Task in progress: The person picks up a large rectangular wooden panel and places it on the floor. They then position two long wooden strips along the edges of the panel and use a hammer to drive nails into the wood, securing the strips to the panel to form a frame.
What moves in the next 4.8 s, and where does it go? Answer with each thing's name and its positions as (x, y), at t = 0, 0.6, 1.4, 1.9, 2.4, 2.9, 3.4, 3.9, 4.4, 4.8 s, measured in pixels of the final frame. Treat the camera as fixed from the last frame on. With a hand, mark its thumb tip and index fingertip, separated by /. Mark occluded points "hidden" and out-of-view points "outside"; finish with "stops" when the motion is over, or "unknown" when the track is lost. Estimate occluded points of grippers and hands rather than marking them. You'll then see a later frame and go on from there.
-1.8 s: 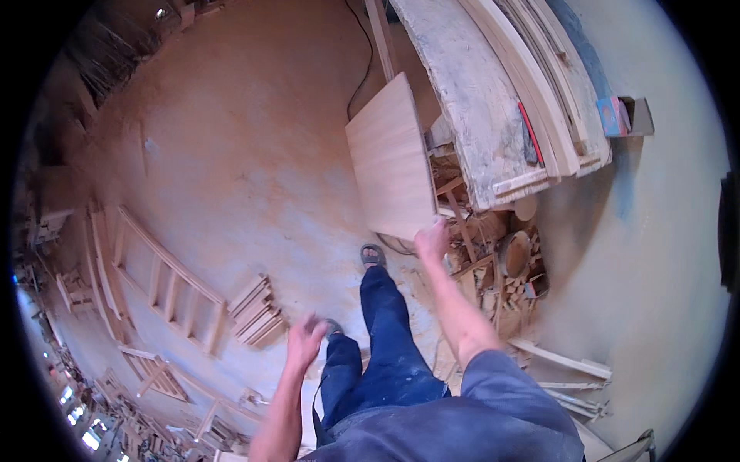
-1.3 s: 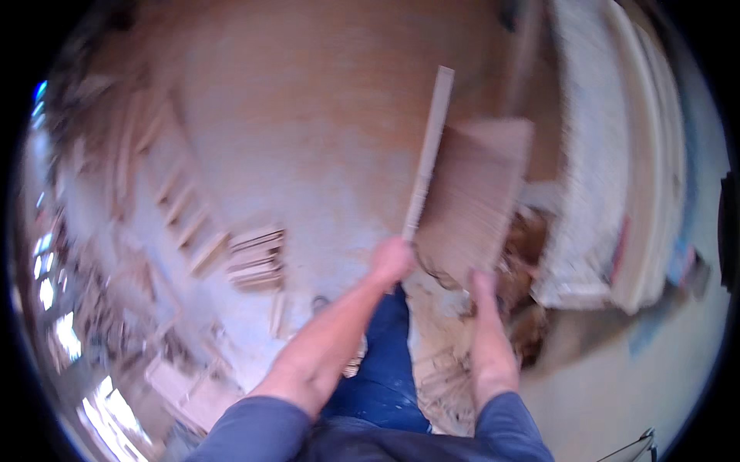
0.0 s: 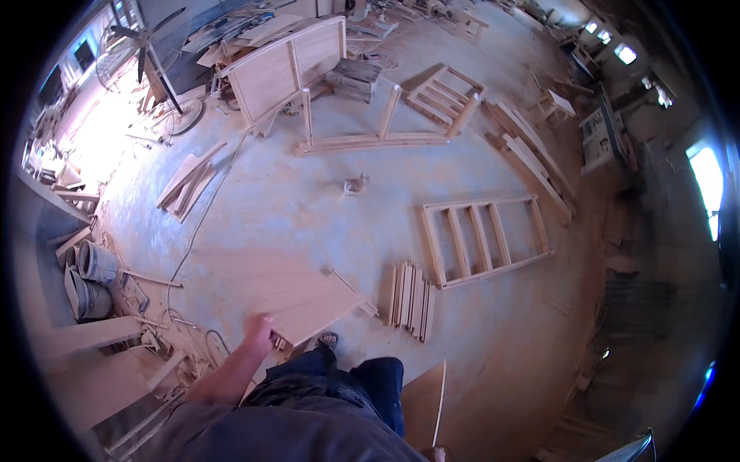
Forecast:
light plywood panel: (289, 295) (186, 238) (273, 40) (329, 15) (366, 29) (381, 41) (376, 57) (379, 63) (413, 25) (413, 25)
light plywood panel: (424, 407) (410, 269) (424, 219) (410, 212) (430, 173) (463, 108) (452, 84) (446, 64) (413, 49) (445, 57)
left hand: (271, 320)/(271, 314) (143, 266)/(150, 264) (230, 46)/(234, 49) (315, 26)/(315, 28) (354, 37)/(353, 39) (368, 37)/(366, 40) (364, 47)/(361, 49) (366, 49)/(362, 52) (436, 61)/(432, 69) (466, 61)/(462, 68)
right hand: (428, 448)/(430, 449) (435, 321)/(436, 323) (440, 246)/(443, 252) (415, 246)/(427, 255) (448, 186)/(451, 193) (449, 104)/(452, 108) (436, 60)/(441, 65) (407, 33)/(412, 39) (359, 18)/(361, 28) (389, 31)/(393, 38)

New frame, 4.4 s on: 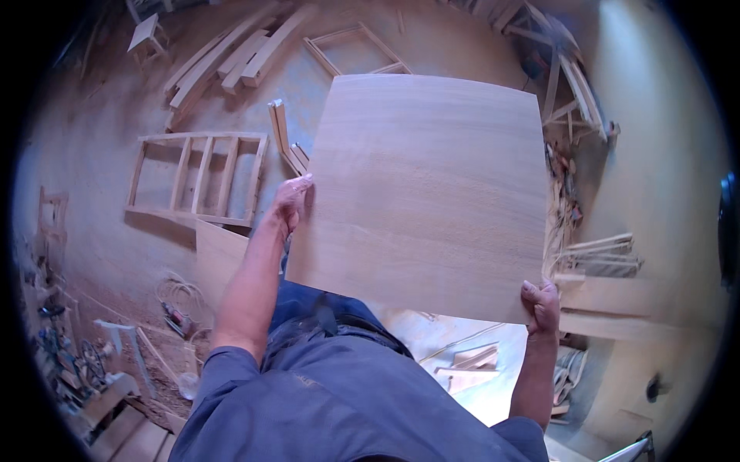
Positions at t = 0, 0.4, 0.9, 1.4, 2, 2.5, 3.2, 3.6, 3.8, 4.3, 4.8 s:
light plywood panel: (422, 196) (384, 140) (256, 142) (269, 159) (262, 183) (268, 174) (269, 172) (260, 165) (259, 167) (266, 153) (271, 158)
left hand: (307, 172)/(316, 177) (262, 119)/(281, 126) (194, 73)/(214, 68) (199, 93)/(219, 88) (225, 96)/(244, 95) (239, 83)/(258, 85) (236, 79)/(255, 78) (237, 92)/(256, 82) (243, 90)/(259, 83) (246, 77)/(263, 73) (246, 73)/(263, 71)
right hand: (523, 285)/(522, 268) (448, 249)/(451, 235) (377, 119)/(381, 107) (368, 176)/(368, 174) (340, 250)/(332, 253) (339, 232)/(330, 234) (339, 238)/(332, 241) (343, 245)/(336, 250) (345, 249)/(337, 252) (345, 234)/(335, 239) (344, 234)/(333, 236)

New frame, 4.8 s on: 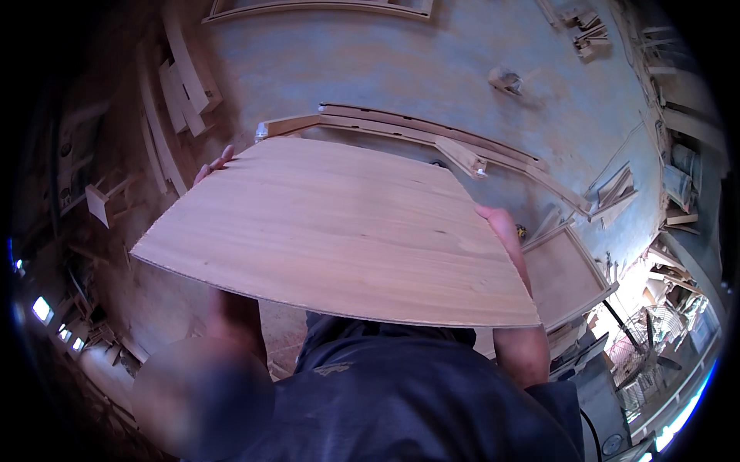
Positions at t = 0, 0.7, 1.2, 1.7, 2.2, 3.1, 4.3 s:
light plywood panel: (341, 231) (359, 227) (450, 263) (532, 277) (551, 268) (550, 254) (551, 258)
left hand: (199, 195)/(208, 171) (203, 192)/(213, 175) (332, 205)/(350, 195) (485, 215)/(497, 216) (487, 209)/(501, 204) (469, 187)/(484, 190) (465, 192)/(479, 194)
right hand: (472, 206)/(461, 212) (470, 204)/(460, 209) (534, 267)/(527, 267) (583, 286)/(578, 282) (608, 267)/(595, 260) (600, 239)/(589, 235) (599, 239)/(589, 234)

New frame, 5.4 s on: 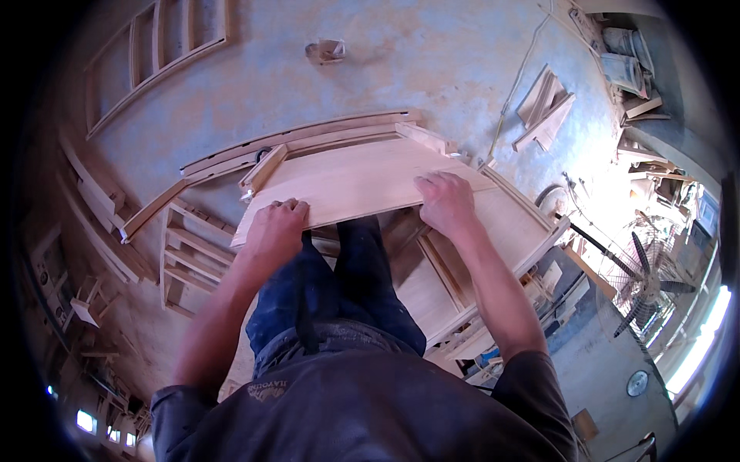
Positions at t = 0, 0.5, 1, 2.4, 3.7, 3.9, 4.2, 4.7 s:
light plywood panel: hidden hidden hidden (237, 267) (258, 303) (258, 326) (237, 362) (216, 429)
light plywood panel: (353, 182) (348, 167) (346, 163) (344, 159) (383, 149) stops
left hand: (294, 226)/(300, 213) (301, 200)/(305, 192) (300, 198)/(305, 187) (310, 190)/(311, 185) (286, 287)/(285, 289) (278, 331)/(278, 330) (257, 395)/(258, 396) outside
right hand: (428, 193)/(424, 189) (404, 175)/(402, 172) (398, 172)/(394, 164) (401, 171)/(389, 160) (397, 157)/(390, 140) (384, 158)/(373, 130) (341, 202)/(324, 180) (220, 275)/(213, 255)

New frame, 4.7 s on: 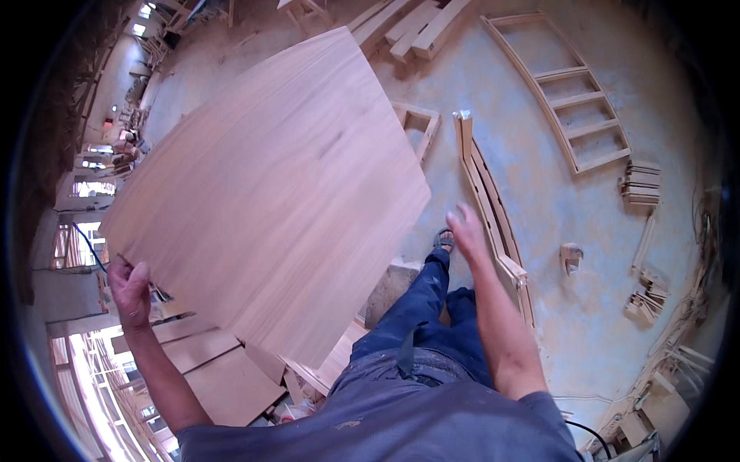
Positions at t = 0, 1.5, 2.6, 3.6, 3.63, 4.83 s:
light plywood panel: (277, 202) (453, 160) (489, 246) (507, 156) (509, 155) (513, 195)
left hand: (142, 265)/(143, 243) (348, 42)/(368, 47) (376, 26)/(399, 38) (409, 22)/(426, 33) (409, 22)/(426, 33) (397, 13)/(417, 27)
right hand: (450, 216)/(459, 204) (496, 278)/(505, 267) (498, 321)/(507, 312) (505, 313)/(513, 305) (505, 315)/(514, 307) (510, 303)/(513, 294)

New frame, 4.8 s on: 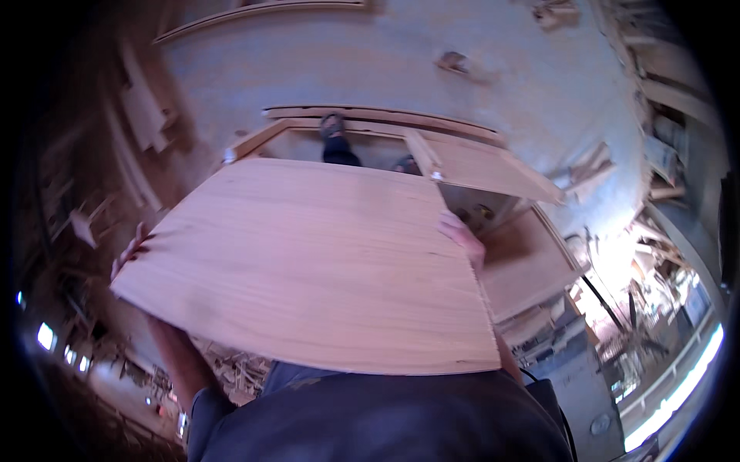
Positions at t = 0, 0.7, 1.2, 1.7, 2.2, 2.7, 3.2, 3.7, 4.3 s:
light plywood panel: (318, 263) (323, 251) (333, 248) (329, 243) (312, 202) (306, 196) (295, 191) (290, 188) (288, 189)
left hand: (119, 272)/(130, 254) (117, 262)/(130, 251) (117, 259)/(131, 251) (131, 243)/(146, 236) (165, 214)/(185, 211) (178, 197)/(198, 193) (187, 195)/(205, 190) (235, 160)/(237, 162) (235, 165)/(234, 167)
right hand: (443, 243)/(437, 227) (424, 234)/(422, 221) (440, 230)/(439, 216) (439, 228)/(440, 215) (451, 234)/(450, 206) (392, 222)/(379, 202) (403, 221)/(378, 201) (409, 229)/(381, 206) (412, 226)/(382, 203)

